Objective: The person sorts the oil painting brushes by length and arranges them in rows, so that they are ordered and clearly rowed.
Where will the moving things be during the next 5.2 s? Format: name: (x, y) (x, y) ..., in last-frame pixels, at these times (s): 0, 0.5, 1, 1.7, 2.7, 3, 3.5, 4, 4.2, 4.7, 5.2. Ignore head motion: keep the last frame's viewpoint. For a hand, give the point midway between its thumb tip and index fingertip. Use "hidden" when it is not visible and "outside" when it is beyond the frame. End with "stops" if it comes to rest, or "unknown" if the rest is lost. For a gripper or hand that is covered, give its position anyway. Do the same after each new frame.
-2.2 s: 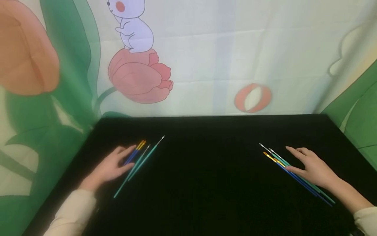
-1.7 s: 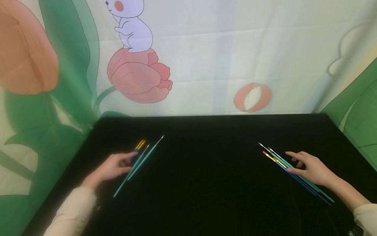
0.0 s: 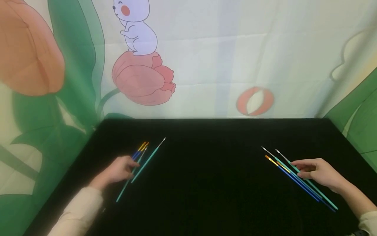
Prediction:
teal paintbrush: (131, 175) (131, 172) (134, 164) (139, 159) (155, 151) (159, 148) (165, 144) (172, 140) (175, 139) (181, 139) (186, 136)
teal paintbrush: (306, 179) (308, 178) (303, 176) (292, 171) (286, 169) (284, 168) (282, 166) (280, 164) (279, 164) stops
left hand: (141, 166) (140, 162) (142, 155) (147, 152) (160, 145) (164, 142) (170, 138) (176, 135) (178, 134) (184, 134) (188, 132)
right hand: (286, 164) (287, 163) (286, 162) (277, 157) (272, 156) (271, 155) (269, 154) (267, 153) stops

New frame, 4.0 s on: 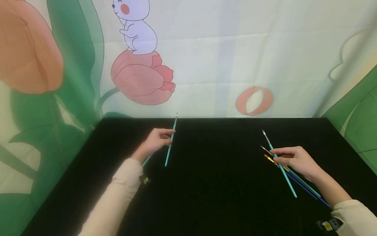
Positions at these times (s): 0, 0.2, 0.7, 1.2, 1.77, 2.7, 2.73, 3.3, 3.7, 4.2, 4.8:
teal paintbrush: (171, 140) (174, 138) (181, 138) (186, 136) (190, 137) (193, 139) stops
teal paintbrush: (279, 163) (278, 163) (278, 163) (276, 163) (272, 161) (260, 155) (259, 155) (249, 148) (242, 145) (234, 139) (225, 138)
left hand: (175, 135) (178, 134) (183, 133) (188, 132) (191, 132) (194, 135) stops
right hand: (266, 152) (266, 152) (265, 151) (264, 151) (260, 150) (250, 146) (249, 146) (241, 141) (234, 137) (227, 133) (220, 131)

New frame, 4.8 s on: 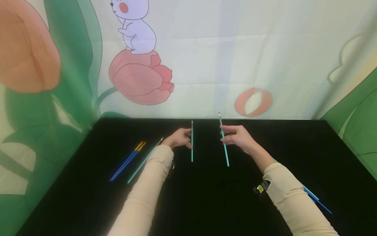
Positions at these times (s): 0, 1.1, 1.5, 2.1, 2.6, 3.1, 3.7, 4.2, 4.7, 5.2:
teal paintbrush: (224, 139) (212, 139) (208, 139) (205, 140) (202, 142) (201, 141) (198, 142) stops
right hand: (219, 132) (207, 132) (204, 132) (202, 133) (199, 134) (198, 134) (198, 134) (198, 135) (204, 135) (211, 139)

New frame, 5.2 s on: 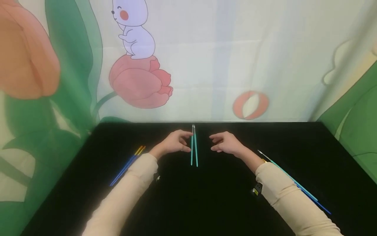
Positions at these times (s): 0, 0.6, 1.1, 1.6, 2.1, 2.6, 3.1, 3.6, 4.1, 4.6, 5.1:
left hand: (192, 139) (188, 142) (182, 144) (177, 147) (168, 152) (161, 153) (157, 154) (152, 155) (152, 156) (151, 158) (150, 159)
right hand: (209, 141) (217, 145) (226, 147) (235, 149) (247, 152) (256, 154) (266, 159) (271, 164) (272, 165) stops

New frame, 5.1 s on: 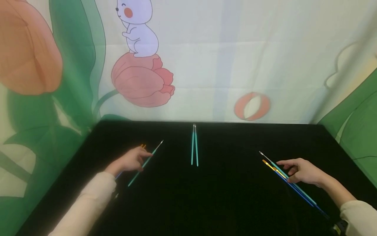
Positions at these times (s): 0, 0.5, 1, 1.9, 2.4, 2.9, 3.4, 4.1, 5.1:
teal paintbrush: (146, 163) (145, 163) (149, 158) (160, 151) (166, 144) (171, 137) (176, 135) (181, 135) (186, 137)
teal paintbrush: (288, 178) (290, 178) (290, 172) (288, 170) (285, 170) (282, 168) (281, 167) (280, 167) (276, 165)
left hand: (151, 158) (152, 159) (154, 155) (164, 148) (171, 142) (175, 136) (180, 134) (184, 134) (188, 135)
right hand: (274, 168) (276, 169) (278, 163) (277, 162) (274, 161) (272, 159) (270, 159) (269, 159) (267, 158)

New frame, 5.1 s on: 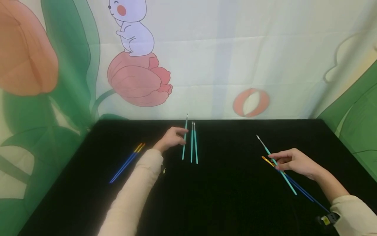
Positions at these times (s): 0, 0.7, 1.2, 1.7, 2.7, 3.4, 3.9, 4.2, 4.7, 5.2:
teal paintbrush: (185, 136) (190, 142) stops
teal paintbrush: (276, 165) (269, 158) (257, 151) (247, 146) (232, 141) (223, 140) (218, 140) (216, 141) (210, 141) (206, 142)
right hand: (266, 157) (259, 152) (248, 146) (239, 142) (226, 137) (217, 136) (214, 136) (212, 136) (206, 137) (203, 137)

